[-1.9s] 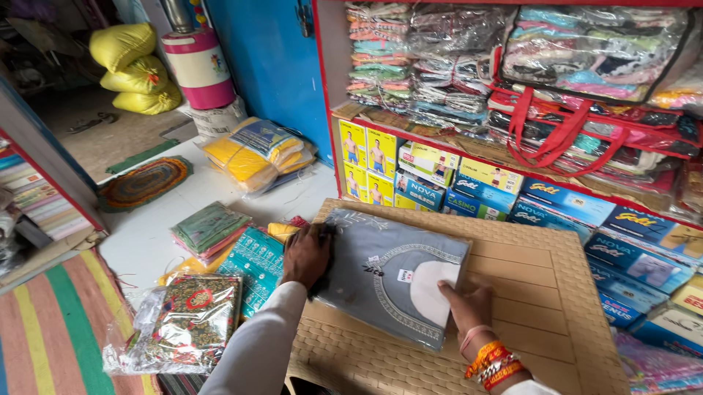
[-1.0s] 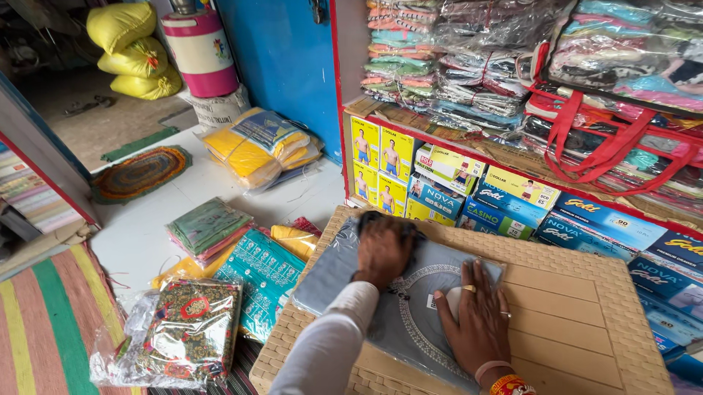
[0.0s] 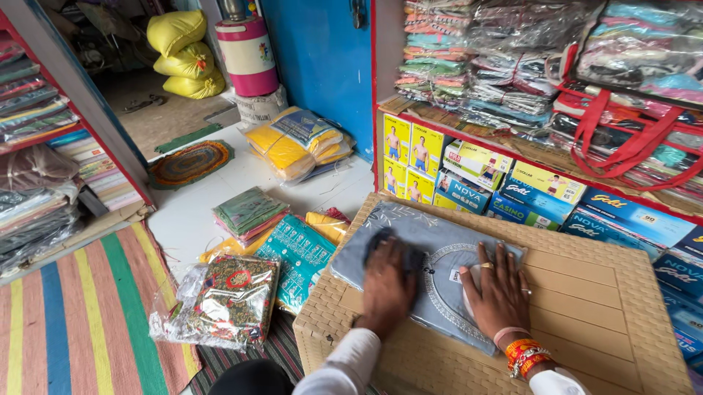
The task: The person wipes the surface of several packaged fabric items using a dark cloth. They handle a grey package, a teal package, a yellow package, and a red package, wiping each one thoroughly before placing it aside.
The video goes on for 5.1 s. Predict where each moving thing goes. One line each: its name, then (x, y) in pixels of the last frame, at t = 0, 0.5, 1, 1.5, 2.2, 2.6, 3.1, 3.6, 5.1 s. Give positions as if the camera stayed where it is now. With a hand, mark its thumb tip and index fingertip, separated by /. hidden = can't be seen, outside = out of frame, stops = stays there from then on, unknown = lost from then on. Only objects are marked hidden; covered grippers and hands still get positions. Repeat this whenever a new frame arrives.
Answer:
grey embroidered garment in clear plastic: (424, 270) (424, 270) (424, 270) (424, 270) (415, 263) (436, 223) (424, 287) (409, 291) (422, 288)
dark wiping cloth: (391, 252) (334, 245) (463, 297) (390, 283) (361, 245) (282, 179) (359, 212) (497, 272) (371, 225)
left hand: (412, 268)/(399, 238) (352, 246)/(337, 230) (488, 340)/(483, 294) (392, 293)/(408, 286) (373, 227)/(367, 221) (290, 184)/(265, 159) (367, 200)/(353, 186) (512, 298)/(519, 264) (391, 227)/(382, 214)
right hand: (462, 274)/(482, 243) (465, 272)/(479, 240) (479, 276)/(483, 247) (514, 321)/(472, 274) (462, 325)/(435, 290) (550, 221)/(537, 230) (519, 274)/(502, 275) (514, 291)/(512, 288) (504, 279)/(502, 286)

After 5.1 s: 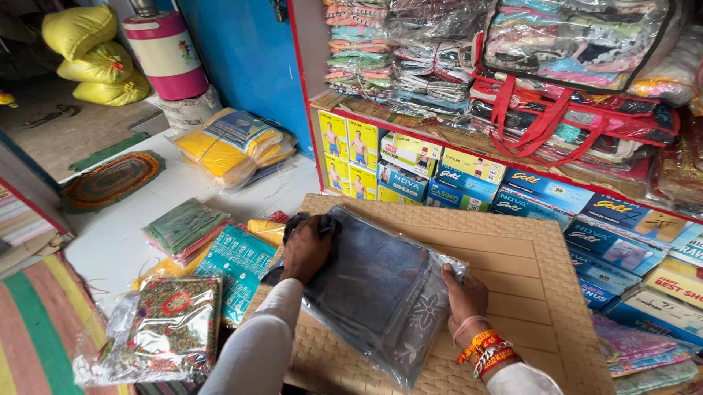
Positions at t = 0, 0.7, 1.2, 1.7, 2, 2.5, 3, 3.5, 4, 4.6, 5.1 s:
grey embroidered garment in clear plastic: (368, 287) (363, 276) (378, 274) (369, 266) (367, 260) (376, 272) (383, 203) (407, 270) (419, 289) (423, 265) (452, 284)
dark wiping cloth: (310, 230) (404, 309) (309, 268) (428, 310) (418, 317) (357, 339) (358, 247) (362, 305) (338, 256) (356, 211) (302, 215)
left hand: (330, 230)/(321, 217) (432, 341)/(435, 297) (320, 277)/(312, 247) (420, 307)/(418, 262) (437, 355)/(442, 299) (337, 366)/(377, 330) (348, 244)/(339, 208) (372, 272)/(366, 268) (354, 235)/(349, 227) (377, 201)/(390, 197) (314, 198)/(299, 191)
right hand: (445, 267)/(444, 273) (443, 288)/(428, 289) (432, 291)/(433, 291) (443, 272)/(417, 283) (447, 281)/(431, 291) (438, 278)/(431, 275) (451, 227)/(448, 222) (431, 346)/(386, 314) (419, 364)/(385, 350) (522, 273)/(516, 242) (496, 282)/(480, 267)

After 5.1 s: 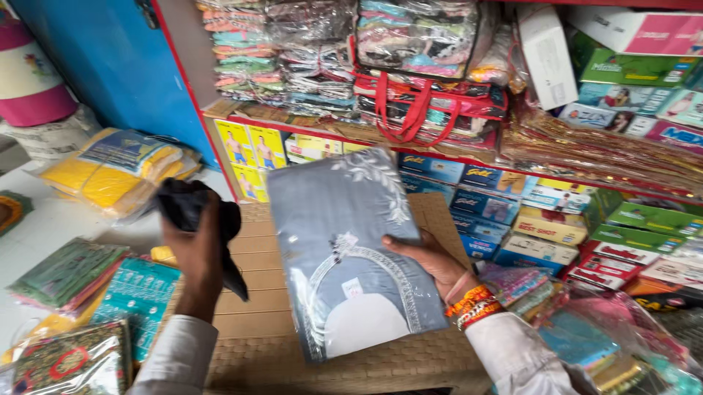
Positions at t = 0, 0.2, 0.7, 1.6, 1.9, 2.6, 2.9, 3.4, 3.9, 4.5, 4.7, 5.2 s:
grey embroidered garment in clear plastic: (354, 255) (356, 264) (359, 261) (323, 240) (313, 250) (309, 251) (308, 252) (311, 249) (309, 250) (308, 249) (308, 250) (299, 240)
dark wiping cloth: (201, 219) (295, 241) (257, 266) (210, 275) stops
left hand: (211, 201)/(195, 196) (311, 255)/(298, 228) (265, 277)/(256, 253) (253, 240)/(257, 230) (297, 260)/(299, 233) (295, 261)/(297, 246) (294, 262)/(297, 243) (294, 256)/(286, 229) (294, 262)/(297, 250) (296, 262)/(294, 248) (287, 253)/(294, 236) (241, 228)/(200, 206)
right hand: (387, 245)/(378, 236) (381, 251)/(375, 252) (384, 255)/(383, 248) (362, 237)/(358, 219) (353, 247)/(349, 222) (350, 251)/(347, 222) (350, 253)/(349, 219) (352, 250)/(349, 223) (350, 249)/(347, 223) (350, 249)/(346, 222) (349, 250)/(346, 223) (348, 241)/(348, 218)

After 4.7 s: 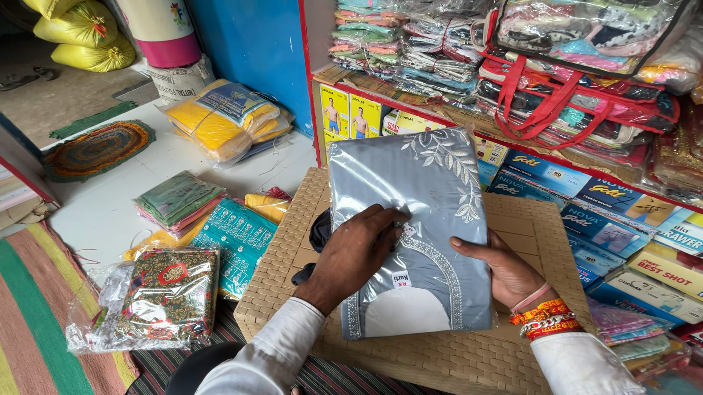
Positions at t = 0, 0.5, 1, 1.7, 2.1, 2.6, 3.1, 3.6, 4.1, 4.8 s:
grey embroidered garment in clear plastic: (410, 234) (406, 223) (389, 200) (183, 183) (50, 315) outside outside outside stops
teal patterned garment in clear plastic: (233, 245) (233, 245) (233, 245) (233, 245) (233, 245) (233, 245) (233, 245) (233, 245) (233, 245) (211, 194)
left hand: (398, 233)/(406, 217) (352, 197)/(316, 167) (342, 220)/(343, 192) (157, 233)/(147, 209) (30, 358)/(27, 341) outside outside outside/(174, 383) (213, 339)/(206, 327) (215, 195)/(219, 192)
right hand: (455, 244)/(449, 214) (454, 234)/(453, 210) (457, 212)/(446, 195) (265, 187)/(268, 150) (138, 296)/(156, 256) outside/(87, 392) outside (212, 283)/(204, 256) (238, 251)/(239, 241) (253, 240)/(250, 231)

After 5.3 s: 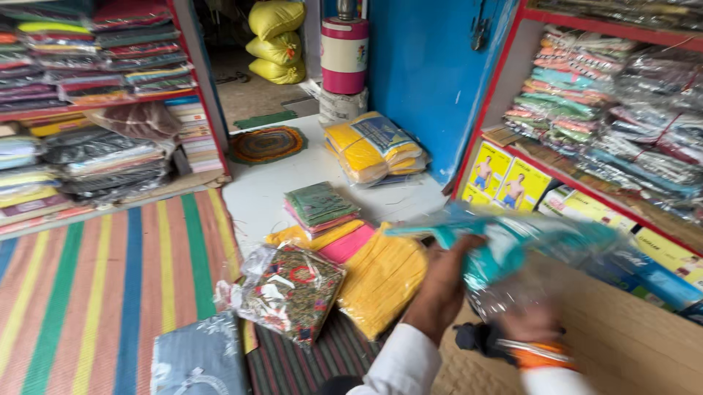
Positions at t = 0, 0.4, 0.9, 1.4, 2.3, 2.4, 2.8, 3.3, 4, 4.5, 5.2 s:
dark wiping cloth: (483, 338) (483, 338) (496, 303) (504, 217) (600, 387) (593, 361) outside (593, 364) (588, 377) (579, 325) (670, 384)
teal patterned garment in clear plastic: (511, 241) (649, 325) (611, 362) (625, 378) (595, 365) (595, 365) (595, 365) (613, 378) outside stops
left hand: (479, 239)/(482, 232) (625, 369)/(614, 347) (521, 374)/(520, 305) (506, 248)/(487, 217) outside/(617, 386) (603, 388)/(599, 340) outside (629, 390)/(602, 342) (660, 377)/(628, 305) (609, 312)/(571, 295) (655, 312)/(630, 310)
right hand: (442, 311)/(452, 295) (581, 369)/(595, 360) (671, 392)/(653, 373) outside/(656, 361) outside/(656, 358) outside/(655, 359) outside/(645, 355) outside/(648, 387) (649, 393)/(649, 357) (640, 372)/(651, 340) outside

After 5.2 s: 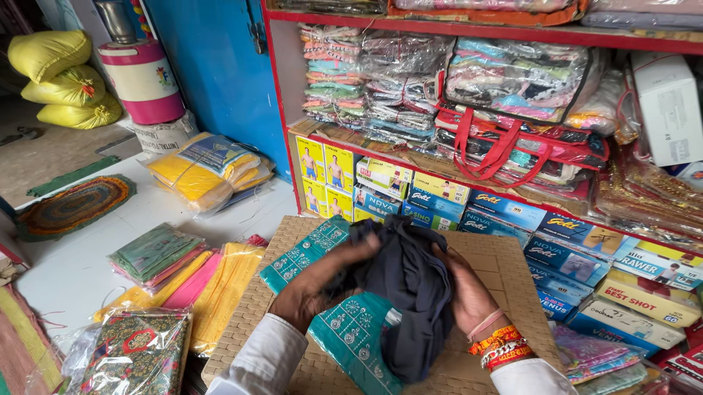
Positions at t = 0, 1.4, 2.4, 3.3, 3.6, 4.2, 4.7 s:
dark wiping cloth: (404, 287) (386, 251) (391, 298) (382, 271) (384, 266) (396, 271) (406, 270)
left hand: (369, 242)/(373, 244) (289, 202)/(297, 211) (325, 274)/(300, 255) (297, 230)/(302, 222) (271, 223)/(271, 219) (379, 228)/(375, 224) (363, 229)/(341, 204)
right hand: (440, 253)/(423, 244) (457, 245)/(484, 181) (474, 248)/(472, 227) (477, 257)/(478, 245) (510, 244)/(501, 232) (437, 235)/(427, 227) (446, 236)/(430, 222)

